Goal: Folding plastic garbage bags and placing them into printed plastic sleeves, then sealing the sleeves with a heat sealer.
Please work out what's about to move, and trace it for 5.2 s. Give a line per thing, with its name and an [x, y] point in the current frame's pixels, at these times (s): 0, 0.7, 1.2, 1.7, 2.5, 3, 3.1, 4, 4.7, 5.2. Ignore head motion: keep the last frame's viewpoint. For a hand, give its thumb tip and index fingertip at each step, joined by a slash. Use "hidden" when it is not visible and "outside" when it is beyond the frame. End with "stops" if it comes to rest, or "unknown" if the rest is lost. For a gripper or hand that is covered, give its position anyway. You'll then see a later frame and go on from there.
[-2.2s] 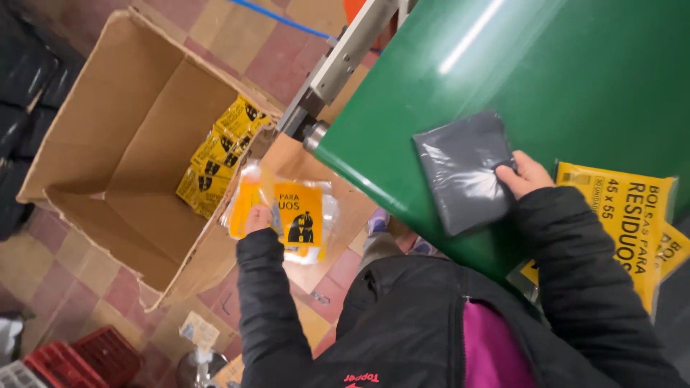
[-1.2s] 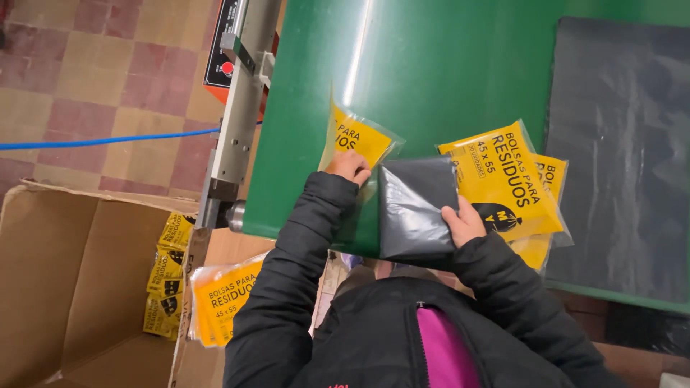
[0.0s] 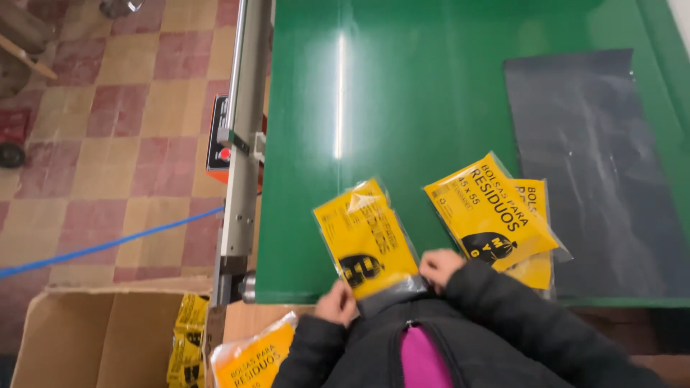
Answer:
yellow printed plastic sleeve: [367, 242] [396, 185] stops
yellow garbage bag packet: [491, 213] [500, 215] [484, 177] [443, 137] stops
yellow garbage bag packet: [530, 242] [530, 242] [513, 226] [460, 195] stops
stack of black garbage bags: [591, 172] [591, 172] [591, 172] [583, 179] [597, 189] [530, 182] [526, 178] [544, 210] [543, 200] [552, 230]
left hand: [351, 293]/[346, 291] [361, 213]/[358, 210] [477, 215]/[462, 195] [580, 288]/[604, 263] [602, 273]/[606, 265] [528, 170]/[521, 167] [527, 169]/[520, 165] [499, 170]/[490, 165] [566, 213]/[565, 178] [589, 271]/[577, 270]
right hand: [418, 265]/[423, 272] [535, 202]/[542, 202] [529, 216]/[536, 211] [681, 266]/outside outside [623, 114]/[657, 105] [611, 113]/[651, 102] outside [620, 197]/[640, 170] [575, 285]/[575, 263]

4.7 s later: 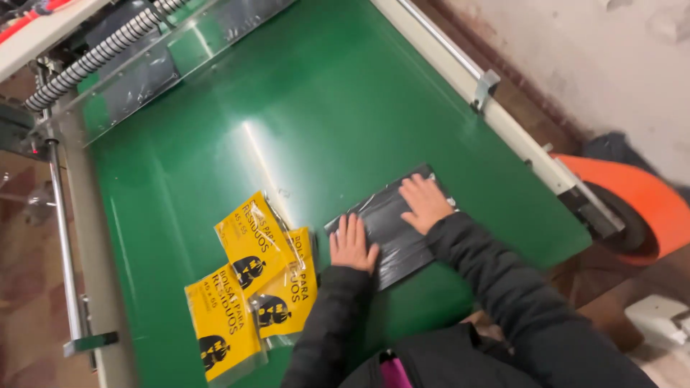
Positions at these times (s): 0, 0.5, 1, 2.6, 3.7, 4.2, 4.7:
stack of black garbage bags: [390, 226] [403, 257] [425, 251] hidden hidden hidden [400, 212]
left hand: [379, 252]/[359, 224] [405, 307]/[404, 305] [384, 257]/[370, 253] [163, 374]/[138, 379] outside outside outside
right hand: [403, 219]/[401, 190] [422, 312]/[406, 294] [459, 257]/[457, 250] unknown

